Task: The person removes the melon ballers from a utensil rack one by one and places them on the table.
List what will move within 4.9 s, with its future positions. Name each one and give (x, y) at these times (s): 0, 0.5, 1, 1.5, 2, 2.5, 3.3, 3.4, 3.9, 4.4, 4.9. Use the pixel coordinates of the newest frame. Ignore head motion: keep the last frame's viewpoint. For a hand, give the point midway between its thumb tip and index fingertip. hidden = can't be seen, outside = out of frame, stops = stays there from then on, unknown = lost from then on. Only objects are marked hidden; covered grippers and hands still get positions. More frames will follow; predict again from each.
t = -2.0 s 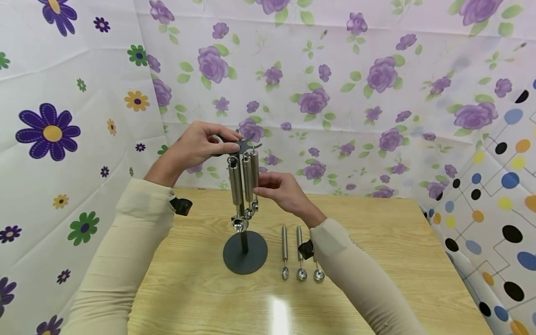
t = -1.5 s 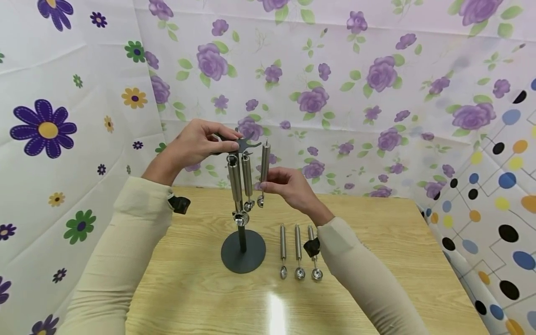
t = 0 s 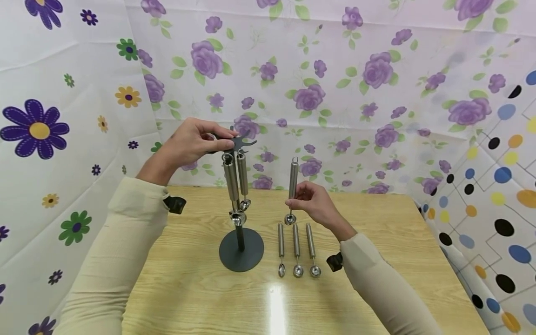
small steel melon baller: (292, 191) (305, 200) (312, 210) (317, 220) (323, 230) (327, 237) (325, 244) (325, 245) stops
right hand: (286, 199) (297, 208) (305, 216) (310, 225) (317, 234) (320, 239) (319, 245) (319, 246) (319, 248) (318, 249) (316, 231)

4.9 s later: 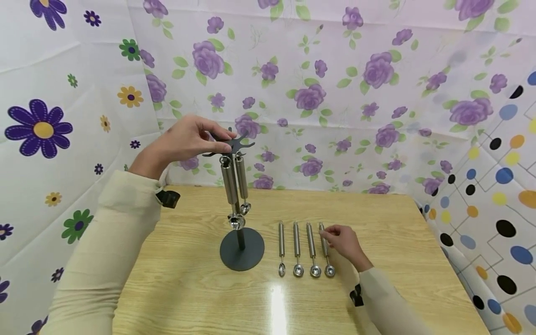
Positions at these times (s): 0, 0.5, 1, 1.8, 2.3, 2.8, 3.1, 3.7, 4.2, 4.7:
small steel melon baller: (242, 182) (242, 182) (242, 182) (252, 175) (270, 178) (296, 190) (309, 198) (331, 215) (338, 233) (340, 242)
right hand: (317, 230) (283, 196) (255, 175) (246, 178) (264, 182) (289, 193) (301, 201) (322, 216) (330, 232) (332, 238)

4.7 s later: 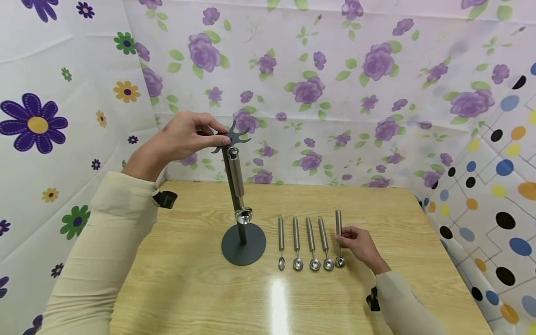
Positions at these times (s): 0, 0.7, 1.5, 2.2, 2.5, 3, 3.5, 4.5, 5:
large steel scoop: (238, 185) (238, 185) (238, 185) (238, 185) (238, 185) (238, 185) (238, 185) (262, 196) (290, 201)
right hand: (332, 233) (331, 234) (329, 238) (333, 225) (320, 196) (291, 176) (243, 182) (258, 196) (284, 202)

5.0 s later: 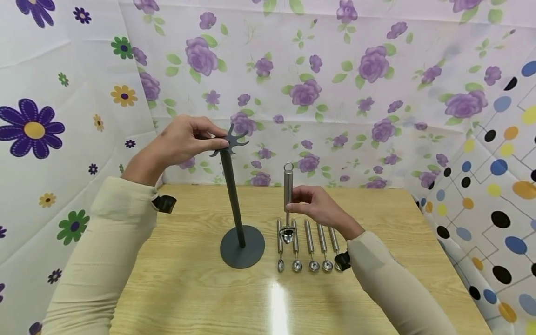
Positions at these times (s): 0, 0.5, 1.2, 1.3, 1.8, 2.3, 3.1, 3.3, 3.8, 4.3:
large steel scoop: (288, 203) (305, 204) (319, 209) (322, 209) (328, 213) (333, 215) (350, 222) (352, 225) (353, 233) (350, 239)
right hand: (282, 204) (298, 204) (312, 208) (314, 209) (321, 212) (326, 213) (342, 217) (344, 218) (347, 223) (343, 227)

